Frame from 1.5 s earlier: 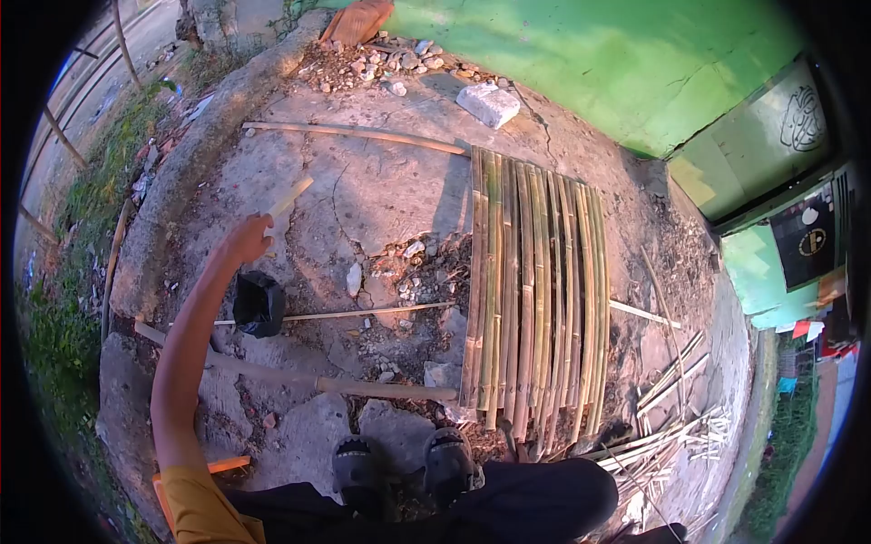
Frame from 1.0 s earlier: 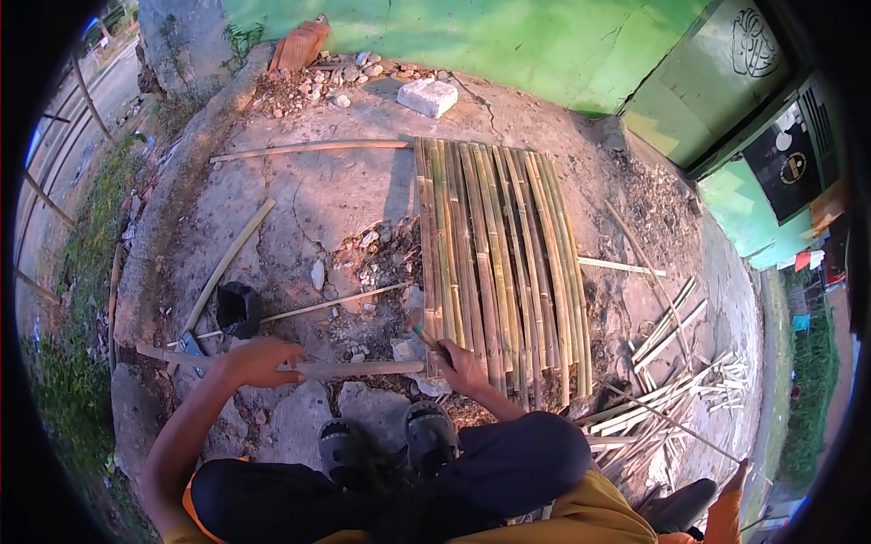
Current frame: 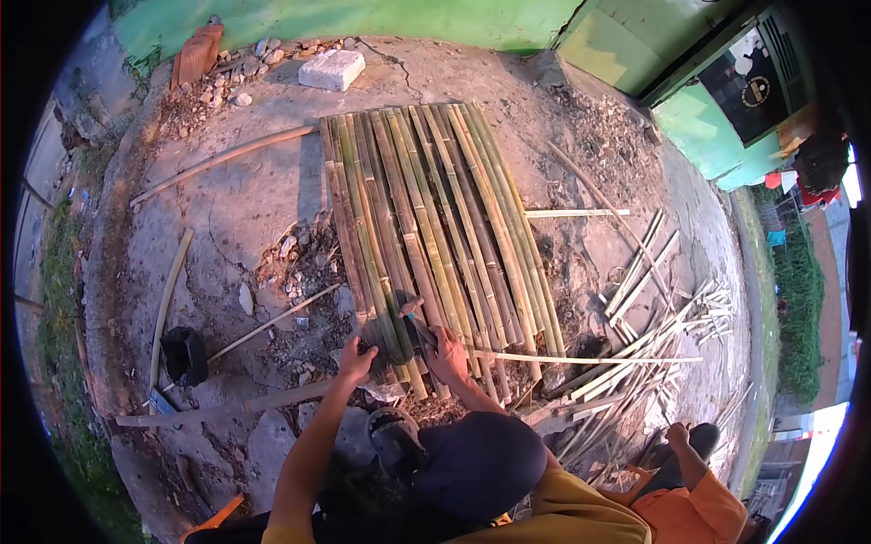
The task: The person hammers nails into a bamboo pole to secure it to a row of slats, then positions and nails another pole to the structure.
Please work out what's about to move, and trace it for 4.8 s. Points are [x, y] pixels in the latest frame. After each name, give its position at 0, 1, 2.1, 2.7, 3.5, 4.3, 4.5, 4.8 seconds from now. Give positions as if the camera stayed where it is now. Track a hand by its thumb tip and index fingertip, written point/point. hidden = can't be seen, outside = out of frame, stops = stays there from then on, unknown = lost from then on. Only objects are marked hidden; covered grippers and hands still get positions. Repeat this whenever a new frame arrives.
hammer with teal grip: [422, 326] [435, 344] stops
thin pale bamboo strip: [585, 359] [589, 339] [572, 321] stops
long brown bamboo slat: hidden hidden hidden [636, 350] [474, 225] [339, 251] stops
left hand: [375, 344]/[360, 335] [363, 338]/[364, 327] [358, 364]/[357, 350] [331, 363]/[332, 354] [371, 323]/[375, 312] [351, 335]/[356, 329] stops
right hand: [432, 340]/[435, 326] [564, 322]/[560, 326] [573, 382]/[584, 389] [578, 356]/[575, 360] [455, 346]/[456, 324] [366, 379]/[368, 354] [369, 380]/[370, 358] [370, 382]/[373, 361]

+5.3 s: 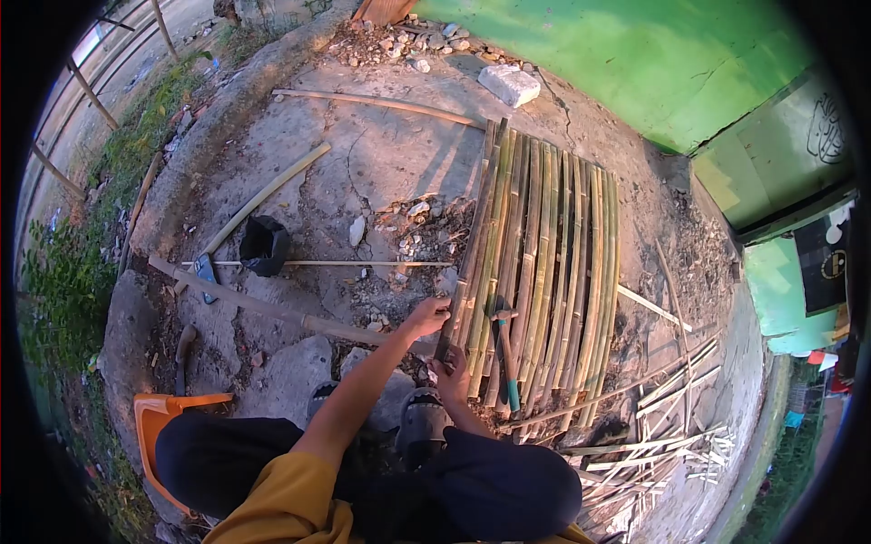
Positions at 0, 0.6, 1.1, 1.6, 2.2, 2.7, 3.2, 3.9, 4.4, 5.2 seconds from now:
left hand: [449, 310]/[450, 311] [448, 308]/[445, 305] [450, 319]/[442, 296] [450, 329]/[441, 302] [367, 238]/[357, 232] [271, 260]/[274, 250] [269, 244]/[271, 241] [263, 240]/[263, 238] [261, 197]/[259, 199] [445, 352]/[448, 351]
right hand: [435, 359]/[447, 343] [441, 361]/[455, 340] [445, 361]/[454, 345] [445, 362]/[450, 348] [465, 363]/[468, 354] [500, 394]/[501, 386] [493, 393]/[494, 387] [493, 399]/[494, 391] [504, 383]/[507, 374] [457, 356]/[461, 346]

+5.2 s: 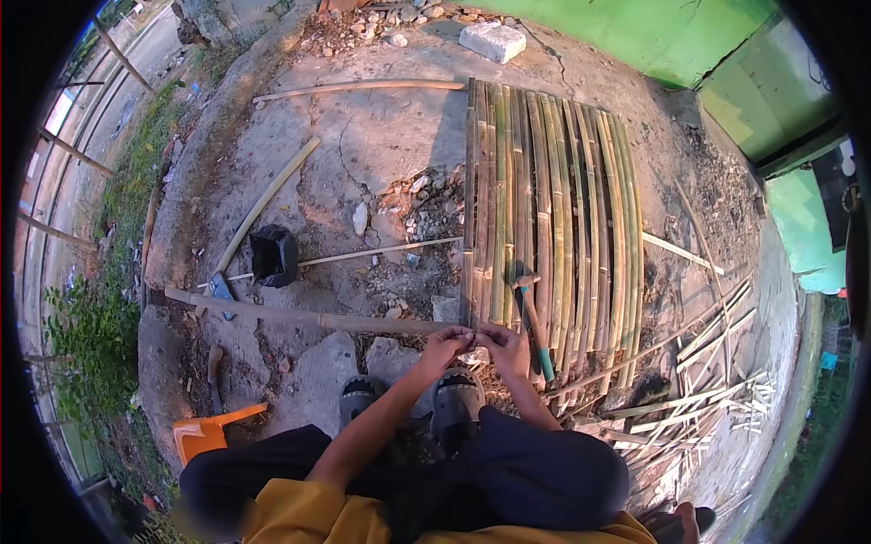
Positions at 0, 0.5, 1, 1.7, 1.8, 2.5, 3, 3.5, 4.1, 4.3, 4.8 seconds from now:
small metal nail: [475, 336] [489, 329] [489, 331] [488, 330] [487, 331] [493, 331] [491, 321] [466, 326] stops
left hand: [467, 330]/[470, 328] [464, 335]/[453, 311] [459, 336]/[458, 316] [461, 344]/[461, 324] [462, 343]/[461, 323] [460, 316]/[455, 304] [461, 315]/[454, 305] [461, 316]/[454, 306] [458, 334]/[458, 321] stops
right hand: [479, 333]/[483, 321] [479, 325]/[487, 313] [482, 327]/[490, 317] [483, 326]/[490, 317] [484, 326]/[491, 317] [486, 328]/[493, 318] [491, 319]/[499, 311] [467, 327]/[475, 317] [463, 325]/[469, 317] stops

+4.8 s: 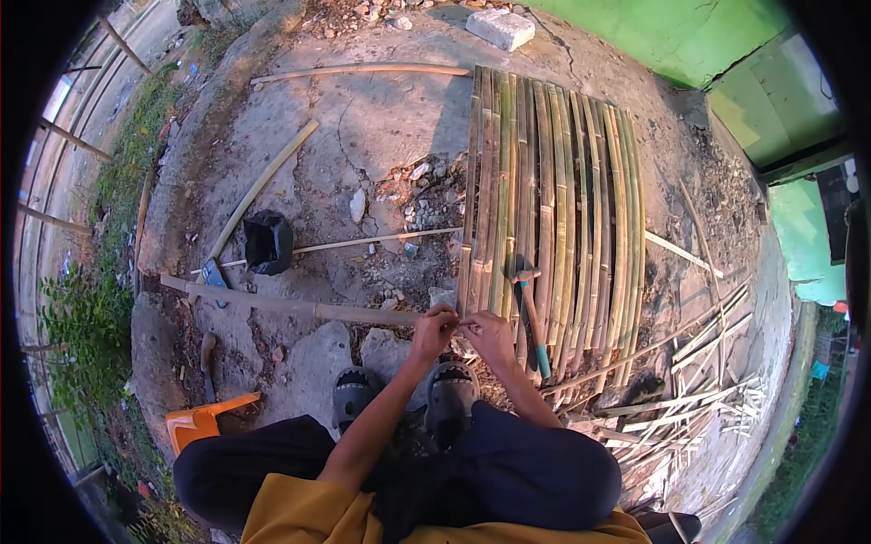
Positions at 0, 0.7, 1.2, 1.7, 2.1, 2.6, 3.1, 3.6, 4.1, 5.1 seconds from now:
hammer with teal grip: [533, 320] [533, 320] [532, 314] [533, 310] [487, 347] [486, 353] [482, 353] [483, 350] [487, 350] [488, 345]
right hand: [462, 324]/[466, 317] [465, 324]/[468, 320] [512, 316]/[525, 301] [529, 306]/[538, 298] [490, 355]/[497, 340] [484, 361]/[490, 346] stops

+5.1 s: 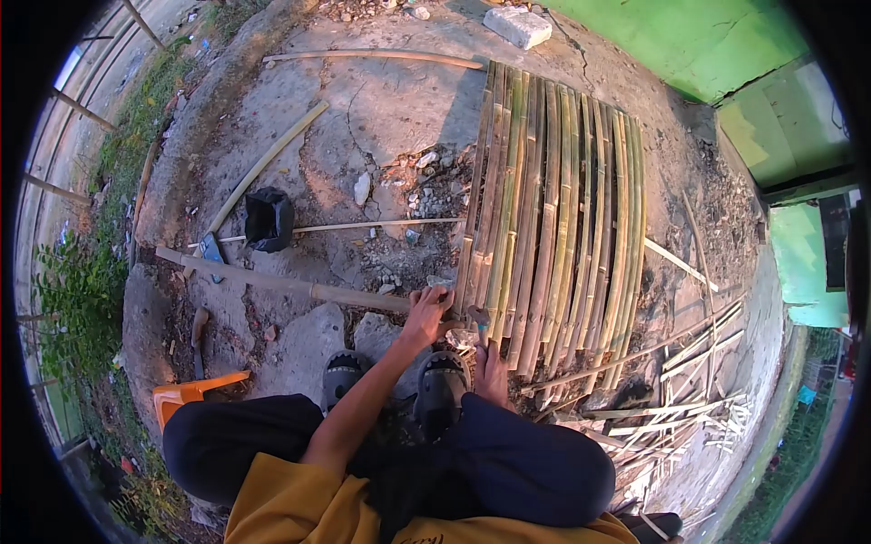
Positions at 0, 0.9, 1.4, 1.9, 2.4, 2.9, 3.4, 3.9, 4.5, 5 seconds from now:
hammer with teal grip: [483, 337] [481, 344] [476, 344] [499, 347] [501, 345] [492, 346] [491, 349] [485, 350] [506, 351] [506, 351]
left hand: [459, 324]/[452, 289] [458, 322]/[449, 286] [458, 323]/[449, 285] [430, 318]/[417, 294] [436, 321]/[425, 307] [463, 329]/[468, 305] [472, 327]/[468, 314] [467, 324]/[463, 316] [466, 289]/[459, 278] [470, 290]/[463, 279]
right hand: [479, 347]/[484, 344] [475, 348]/[483, 344] [473, 349]/[480, 342] [493, 353]/[493, 350] [496, 350]/[497, 352] [487, 352]/[492, 351] [483, 358]/[488, 352] [481, 358]/[488, 350] [499, 359]/[501, 354] [497, 359]/[504, 353]

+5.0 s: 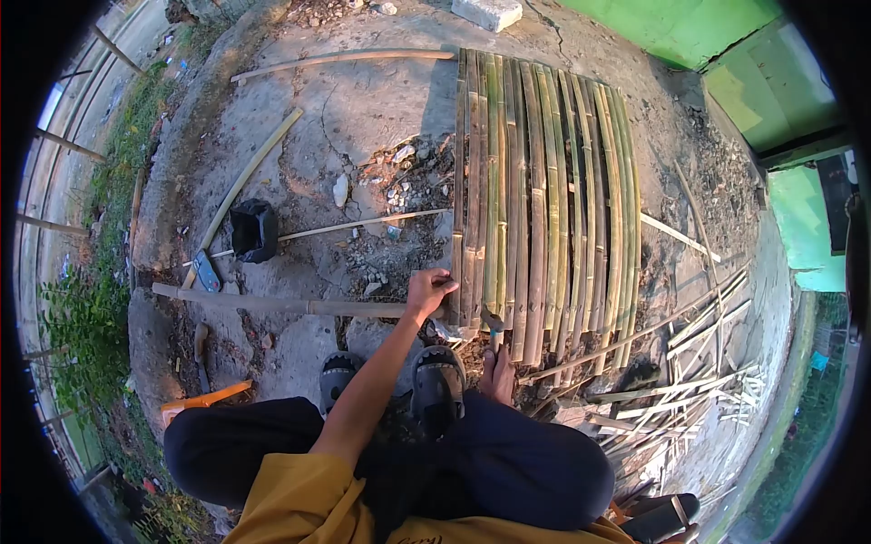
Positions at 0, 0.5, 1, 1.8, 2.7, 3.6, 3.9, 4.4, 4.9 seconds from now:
hammer with teal grip: [497, 341] [475, 342] [484, 343] [480, 344] [479, 348] [472, 342] [482, 342] [481, 341] [482, 327]
left hand: [455, 281]/[448, 271] [456, 281]/[447, 272] [456, 281]/[448, 273] [448, 315]/[458, 280] unknown
right hand: [488, 350]/[495, 343] [474, 347]/[480, 342] [477, 348]/[483, 344] [477, 349]/[482, 350] [473, 349]/[482, 343] [475, 347]/[484, 341] [476, 348]/[486, 343] [472, 343]/[481, 336] [476, 338]/[487, 327]

